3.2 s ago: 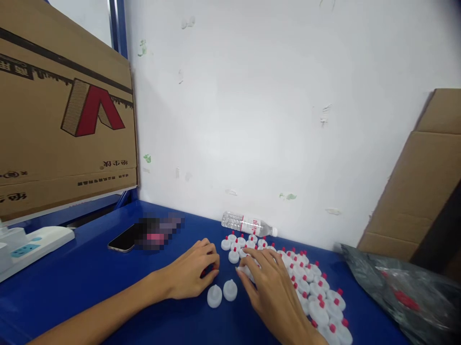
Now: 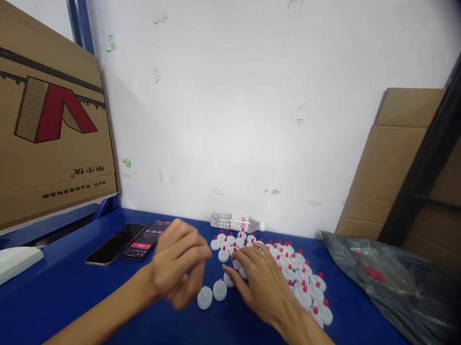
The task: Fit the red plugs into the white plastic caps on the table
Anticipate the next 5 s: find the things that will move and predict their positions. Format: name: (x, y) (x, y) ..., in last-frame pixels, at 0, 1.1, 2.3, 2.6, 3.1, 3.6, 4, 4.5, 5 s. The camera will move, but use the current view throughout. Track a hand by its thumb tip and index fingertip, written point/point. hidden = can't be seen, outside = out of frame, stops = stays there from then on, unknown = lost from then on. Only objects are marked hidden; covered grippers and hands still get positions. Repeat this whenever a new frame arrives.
white plastic cap: (229, 278) (220, 290) stops
white plastic cap: hidden (225, 259) (223, 273) stops
white plastic cap: hidden hidden (240, 273) (243, 272) (241, 275) (230, 263) (221, 271) (238, 244) (245, 261)
left hand: (198, 265)/(204, 267) (218, 248)/(209, 276) (210, 267)/(211, 269) (208, 272)/(210, 271) (211, 264)/(213, 267) (225, 271)/(225, 257) (221, 255)/(212, 273) (209, 233)/(198, 254) (214, 259)/(214, 263)
right hand: (229, 267)/(230, 265) (234, 268)/(229, 276) (238, 264)/(229, 258) (242, 272)/(243, 269) (239, 276)/(244, 274) (230, 268)/(225, 255) (223, 276)/(218, 266) (246, 254)/(230, 248) (244, 258)/(240, 260)

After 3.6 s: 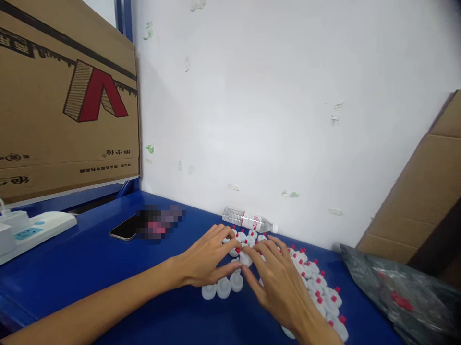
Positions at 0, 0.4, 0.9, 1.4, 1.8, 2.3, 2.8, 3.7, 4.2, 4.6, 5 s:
white plastic cap: (246, 258) (237, 263) (259, 240) (260, 258) (248, 276) stops
white plastic cap: hidden hidden hidden hidden hidden (255, 249) (252, 255) (240, 258) (255, 252) (249, 262) (248, 263)
left hand: (239, 264)/(240, 251) (238, 247)/(227, 264) (228, 224)/(215, 243) (228, 250)/(227, 254) (225, 254)/(227, 255) (224, 263)/(222, 262) (234, 248)/(235, 245) (239, 248)/(226, 264) (226, 249)/(224, 254) (223, 255)/(228, 258) (227, 250)/(231, 250)
right hand: (245, 263)/(240, 248) (239, 268)/(234, 258) (266, 251)/(249, 242) (258, 256)/(254, 257) (251, 263)/(249, 264) (257, 256)/(255, 264) (252, 260)/(243, 252) (246, 263)/(238, 270) (257, 252)/(251, 249) (253, 259)/(246, 262) (252, 260)/(243, 255)

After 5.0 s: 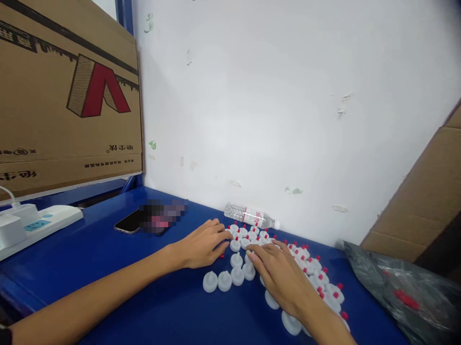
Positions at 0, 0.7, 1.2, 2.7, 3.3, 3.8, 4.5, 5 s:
white plastic cap: (235, 244) (226, 249) (244, 255) (245, 247) (235, 255) (232, 250) stops
white plastic cap: hidden hidden hidden hidden hidden hidden (218, 236) (242, 258)
left hand: (228, 244)/(232, 245) (228, 243)/(228, 241) (238, 245)/(237, 245) (230, 246)/(236, 245) (240, 243)/(236, 252) (231, 238)/(233, 240) (219, 233)/(222, 233) (245, 253)/(241, 249)
right hand: (252, 255)/(244, 250) (256, 249)/(244, 244) (242, 270)/(230, 252) (250, 258)/(236, 239) (241, 270)/(229, 254) (255, 251)/(246, 243) (252, 257)/(242, 251) (237, 272)/(228, 263)

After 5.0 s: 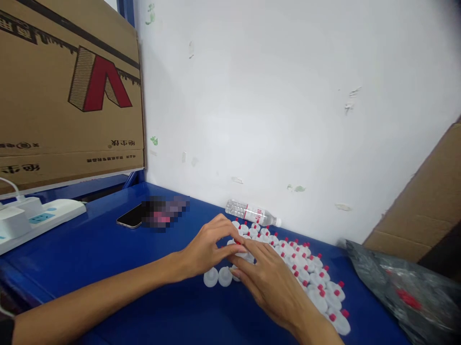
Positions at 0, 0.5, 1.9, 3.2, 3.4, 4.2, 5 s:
white plastic cap: (243, 254) (242, 253) (243, 256) (250, 251) (249, 254) (226, 230) (224, 241)
left hand: (246, 249)/(242, 245) (243, 232)/(227, 248) (241, 250)/(234, 261) (225, 247)/(222, 247) (223, 247)/(225, 249) (223, 229)/(225, 229) (226, 230)/(229, 231)
right hand: (238, 268)/(229, 259) (237, 267)/(236, 271) (245, 268)/(237, 269) (254, 252)/(244, 246) (250, 254)/(240, 246) (257, 248)/(252, 237) (269, 241)/(265, 241)

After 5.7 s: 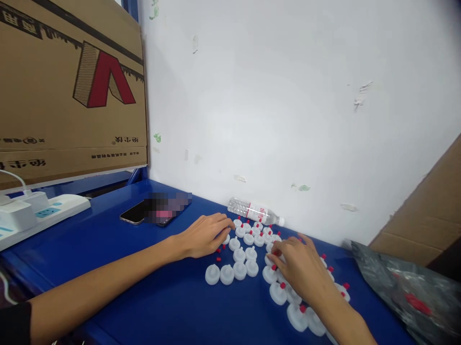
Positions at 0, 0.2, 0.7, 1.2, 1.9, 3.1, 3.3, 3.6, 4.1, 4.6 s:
white plastic cap: (272, 248) (270, 244) (265, 246) (252, 253) (248, 255) (249, 252) (238, 238) (219, 224) hidden hidden
small red plug: hidden hidden (255, 243) (242, 248) hidden hidden hidden hidden hidden hidden
left hand: (227, 230)/(234, 231) (227, 229)/(235, 231) (238, 244)/(242, 239) (242, 253)/(239, 250) (242, 248)/(229, 257) (245, 254)/(242, 257) (236, 233)/(222, 248) (218, 222)/(211, 229) (212, 228)/(209, 231) (223, 223)/(219, 229)
right hand: (270, 247)/(277, 260) (270, 239)/(273, 245) (263, 244)/(258, 239) (250, 251)/(245, 244) (246, 256)/(240, 246) (252, 255)/(245, 244) (250, 250)/(246, 232) (269, 242)/(265, 240) (272, 244)/(267, 244) (269, 235)/(274, 233)

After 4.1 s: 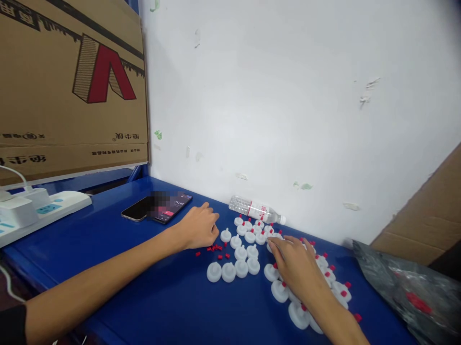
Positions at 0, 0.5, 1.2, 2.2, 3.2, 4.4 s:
white plastic cap: (273, 245) (282, 242) (248, 262) (245, 255) (245, 262) (261, 235)
left hand: (214, 226)/(211, 229) (225, 222)/(221, 227) (242, 250)/(235, 254) (243, 235)/(229, 248) (237, 249)/(229, 257) (235, 216)/(216, 233)
right hand: (275, 243)/(269, 243) (272, 233)/(277, 232) (244, 262)/(237, 249) (246, 253)/(239, 236) (240, 263)/(235, 241) (271, 244)/(258, 236)

